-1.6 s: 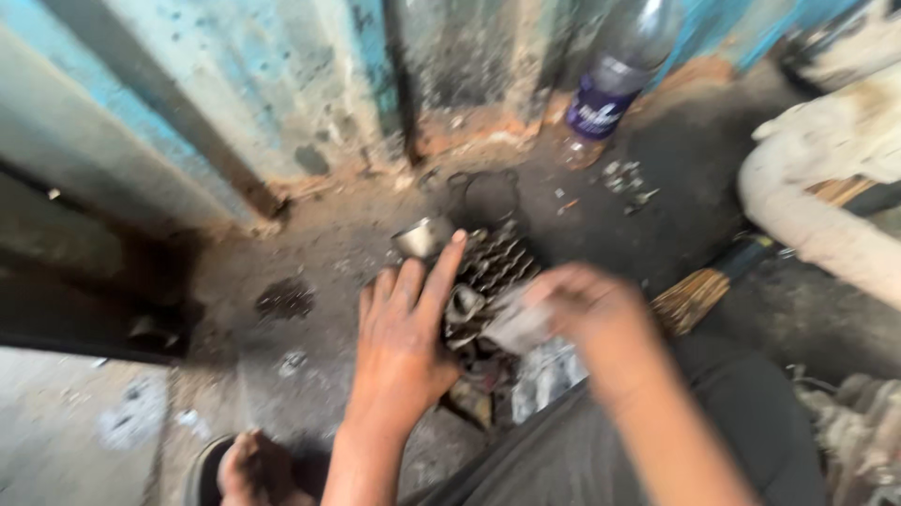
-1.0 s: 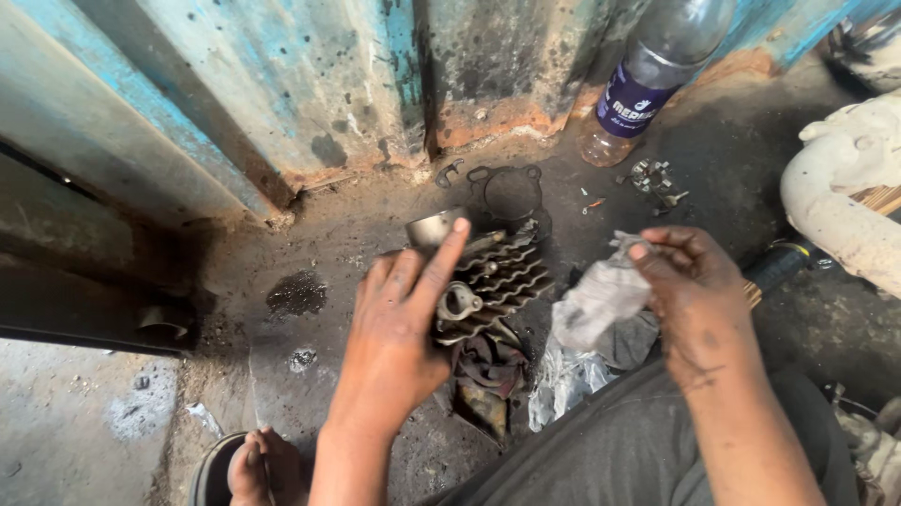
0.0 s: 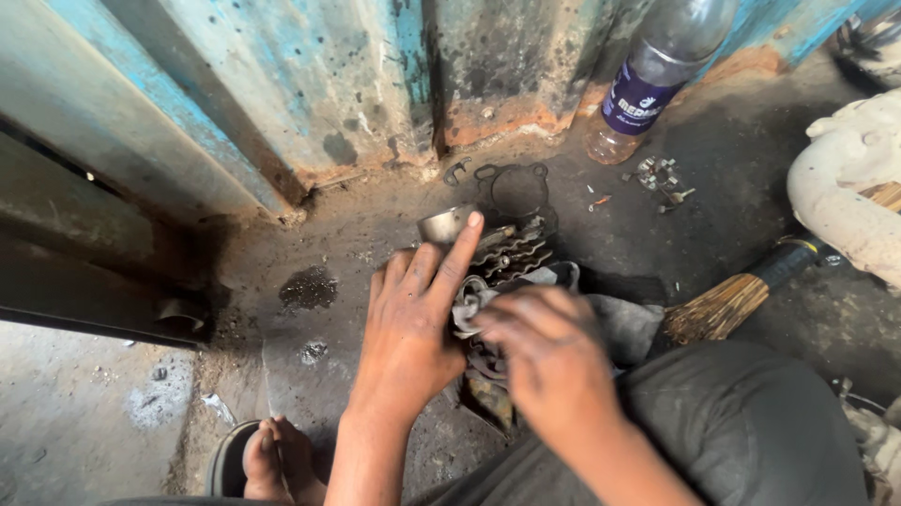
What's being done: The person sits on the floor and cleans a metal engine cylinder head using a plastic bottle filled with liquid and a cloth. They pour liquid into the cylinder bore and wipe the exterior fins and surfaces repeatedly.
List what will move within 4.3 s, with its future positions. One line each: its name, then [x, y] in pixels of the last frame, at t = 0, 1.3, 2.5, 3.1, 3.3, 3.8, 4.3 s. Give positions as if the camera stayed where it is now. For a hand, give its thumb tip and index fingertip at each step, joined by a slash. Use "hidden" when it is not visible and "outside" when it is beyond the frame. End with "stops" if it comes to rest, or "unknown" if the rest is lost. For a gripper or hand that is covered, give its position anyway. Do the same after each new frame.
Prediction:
finned metal engine cylinder: [481, 264] [503, 272] [433, 300] [415, 289] [412, 289] [433, 315] [421, 301]
light grey cloth: [542, 292] [619, 255] [607, 280] [575, 316] stops
clear plastic bottle with purple label: [653, 76] [653, 76] [653, 76] [653, 76] [653, 76] [670, 32] [627, 135]
left hand: [443, 340]/[471, 217] [472, 346]/[515, 226] [435, 286]/[342, 199] [389, 269]/[324, 241] [388, 290]/[304, 273] [370, 291]/[356, 290] [362, 232]/[395, 248]
right hand: [506, 333]/[488, 314] [673, 227]/[668, 221] [666, 230]/[660, 221] [624, 228]/[649, 203] [638, 173]/[712, 131] [612, 95]/[675, 60] [609, 193]/[629, 94]

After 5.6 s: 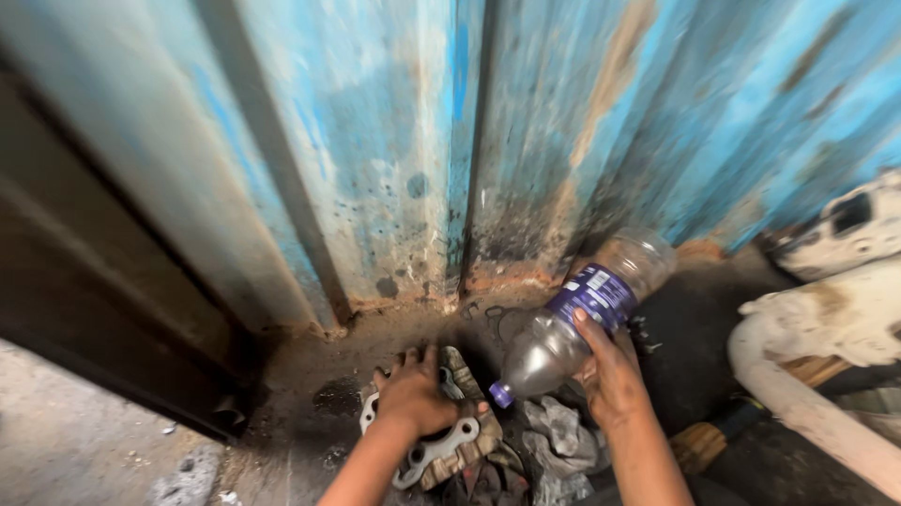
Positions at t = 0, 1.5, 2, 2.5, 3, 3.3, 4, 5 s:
finned metal engine cylinder: [436, 422] [447, 400] [450, 400] [443, 404] [453, 410] [446, 401] stops
clear plastic bottle with purple label: [584, 312] [569, 255] [568, 255] [557, 255] [520, 260] [523, 282] [583, 319] [642, 323]
left hand: [490, 408]/[429, 336] [475, 357]/[456, 332] [475, 384]/[456, 330] [393, 345]/[399, 325] [391, 360]/[393, 361] [402, 353]/[405, 357] [409, 348]/[410, 349] [411, 346]/[413, 344]
right hand: [581, 310]/[582, 297] [553, 299]/[588, 270] [547, 292]/[590, 265] [541, 289]/[584, 262] [507, 297]/[540, 267] [521, 329]/[546, 293] [572, 355]/[613, 323] [651, 310]/[655, 306]

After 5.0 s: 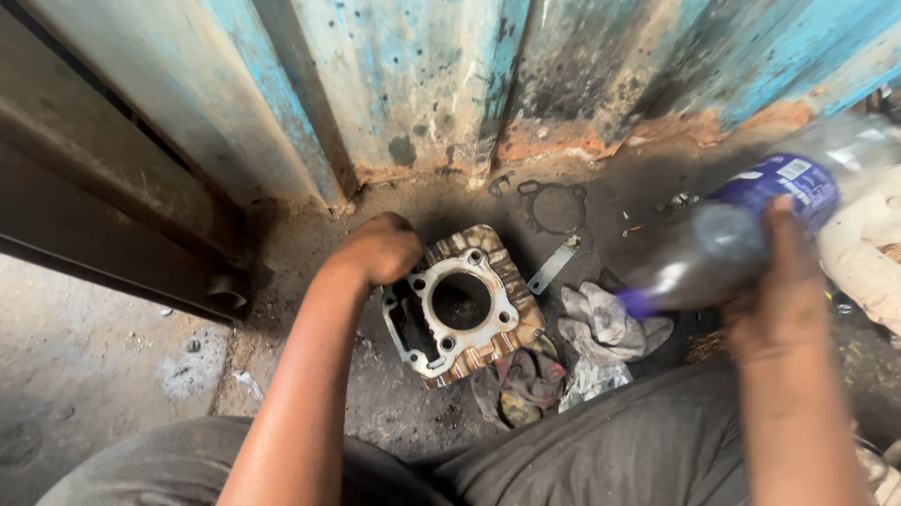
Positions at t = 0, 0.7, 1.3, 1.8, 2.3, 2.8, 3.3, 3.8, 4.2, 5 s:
clear plastic bottle with purple label: [760, 218] [781, 143] [809, 126] [821, 117] [797, 130] stops
flat metal scraper strip: [555, 266] [555, 266] [555, 266] [555, 266] [555, 266] [556, 272] [572, 248] [595, 212] [554, 232] [534, 262]
left hand: [411, 245]/[412, 240] [423, 246]/[415, 244] [428, 246]/[417, 236] [429, 249]/[423, 239] [427, 244]/[422, 232] [415, 234]/[413, 222] [358, 197]/[365, 176] [419, 203]/[434, 178] [491, 250]/[523, 225] [515, 344]/[462, 216]
right hand: [779, 199]/[769, 190] [733, 166]/[721, 143] [757, 152]/[753, 130] [722, 165]/[708, 146] [578, 268]/[548, 256] [590, 279]/[556, 263] [592, 264]/[563, 253] [606, 232]/[619, 220] [555, 272]/[541, 241] [564, 283]/[542, 268]

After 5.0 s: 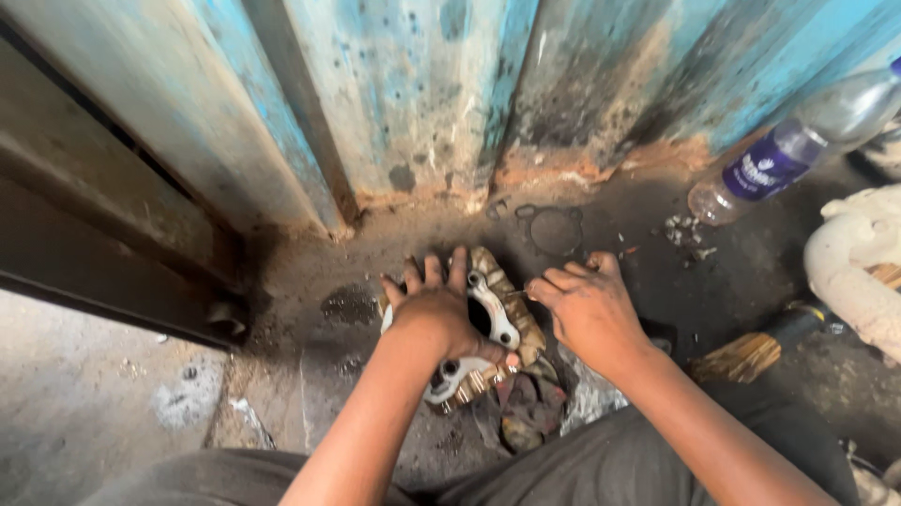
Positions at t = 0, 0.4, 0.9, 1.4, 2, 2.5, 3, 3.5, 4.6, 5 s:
flat metal scraper strip: [527, 292] [521, 308] [516, 307] [521, 305] [523, 304] [519, 306] [531, 315] [528, 322] [543, 317] [545, 323]
right hand: [556, 309]/[535, 294] [559, 319]/[537, 302] [562, 321]/[540, 302] [561, 326]/[539, 304] [563, 319]/[543, 304] [557, 320]/[534, 298] [568, 318]/[548, 304] [576, 333]/[552, 315] [576, 324]/[556, 312] [584, 330]/[559, 317]

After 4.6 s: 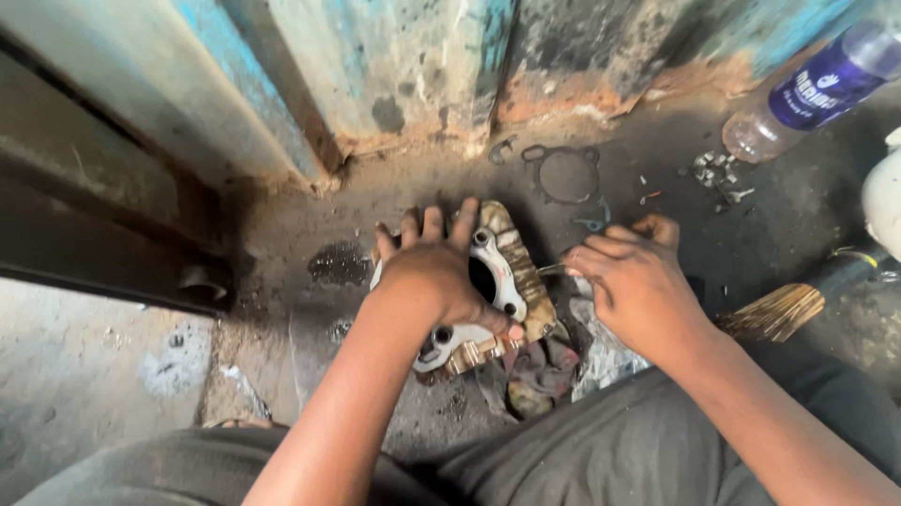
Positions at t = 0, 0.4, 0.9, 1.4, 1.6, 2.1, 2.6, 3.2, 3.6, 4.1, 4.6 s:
flat metal scraper strip: [556, 268] [554, 275] [544, 276] [550, 253] [550, 262] [573, 237] [533, 276] [526, 277] [526, 278] [523, 282] [535, 272]
right hand: [591, 278]/[569, 265] [601, 285]/[572, 271] [577, 273]/[562, 265] [567, 263]/[564, 262] [564, 267]/[564, 267] [584, 253]/[574, 253] [550, 282]/[556, 278] [547, 289]/[550, 282] [556, 284]/[552, 278] [552, 280]/[552, 274] [559, 277]/[549, 270]

